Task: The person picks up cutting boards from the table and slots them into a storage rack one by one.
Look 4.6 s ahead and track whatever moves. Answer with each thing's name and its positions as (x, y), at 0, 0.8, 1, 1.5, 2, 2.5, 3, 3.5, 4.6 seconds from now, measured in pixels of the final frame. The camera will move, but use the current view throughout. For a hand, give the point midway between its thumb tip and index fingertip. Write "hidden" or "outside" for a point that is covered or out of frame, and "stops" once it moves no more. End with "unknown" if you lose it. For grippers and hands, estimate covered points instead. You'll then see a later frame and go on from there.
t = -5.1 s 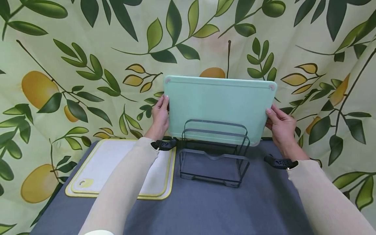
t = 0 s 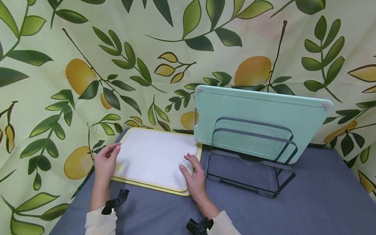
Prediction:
left hand: (120, 146) (114, 155) (114, 156) (117, 158) (116, 158) (113, 159) (113, 158) (113, 158) (110, 159)
right hand: (184, 162) (184, 162) (185, 162) (186, 161) (184, 163) (182, 166) (180, 169) (179, 170) (188, 165)

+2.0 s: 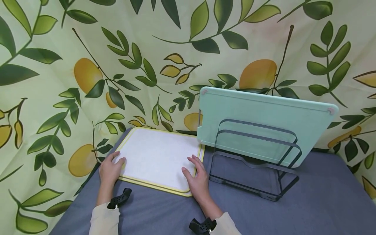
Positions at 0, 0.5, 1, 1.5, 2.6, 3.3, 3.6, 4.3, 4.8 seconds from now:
left hand: (120, 157) (117, 157) (116, 157) (117, 157) (113, 158) (115, 157) (112, 158) (110, 157) (109, 158)
right hand: (187, 164) (185, 166) (183, 170) (182, 170) (191, 165) (186, 168) stops

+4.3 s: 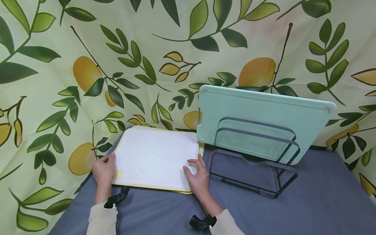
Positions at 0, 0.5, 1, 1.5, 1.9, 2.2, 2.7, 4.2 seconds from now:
white cutting board with yellow rim: (156, 158) (155, 158) (154, 156) (153, 156) (152, 156) (152, 155) (152, 151) (151, 144)
left hand: (110, 156) (109, 157) (107, 156) (107, 156) (105, 156) (104, 154) (103, 150) (102, 145)
right hand: (187, 166) (186, 165) (192, 160) (194, 159) (195, 158) (195, 157) (196, 156) (197, 146)

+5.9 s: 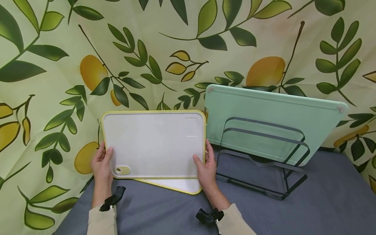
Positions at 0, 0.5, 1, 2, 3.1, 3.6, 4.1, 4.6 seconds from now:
white cutting board with yellow rim: (155, 145) (155, 145) (151, 146) (151, 139) (166, 136) (181, 135) (192, 135) (202, 138)
left hand: (107, 144) (109, 145) (104, 146) (100, 139) (113, 134) (125, 132) (135, 131) (143, 133)
right hand: (202, 147) (203, 148) (201, 149) (208, 144) (231, 139) (247, 136) (259, 135) (270, 137)

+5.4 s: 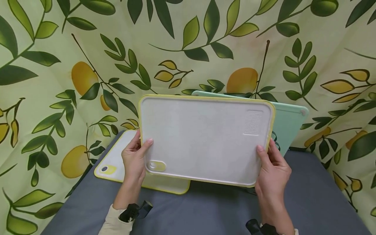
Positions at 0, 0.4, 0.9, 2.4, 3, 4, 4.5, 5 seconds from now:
white cutting board with yellow rim: (204, 140) (215, 137) (227, 130) (249, 101) (252, 93) (256, 91) (253, 97) (250, 103)
left hand: (146, 134) (156, 131) (165, 121) (185, 91) (189, 84) (195, 81) (196, 88) (196, 94)
right hand: (268, 141) (281, 139) (295, 133) (317, 106) (320, 97) (324, 93) (317, 100) (312, 105)

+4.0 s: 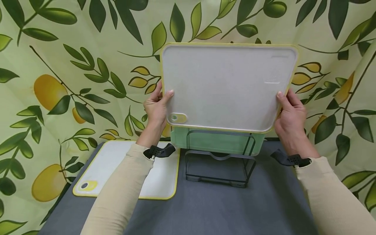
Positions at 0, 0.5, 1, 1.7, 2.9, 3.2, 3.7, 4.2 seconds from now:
white cutting board with yellow rim: (226, 89) (224, 95) (223, 101) (221, 109) (221, 117) (222, 118) (221, 122) (220, 125)
left hand: (167, 85) (170, 91) (171, 96) (172, 104) (173, 111) (173, 113) (173, 116) (174, 120)
right hand: (285, 86) (280, 93) (277, 98) (273, 105) (271, 116) (270, 118) (270, 122) (269, 125)

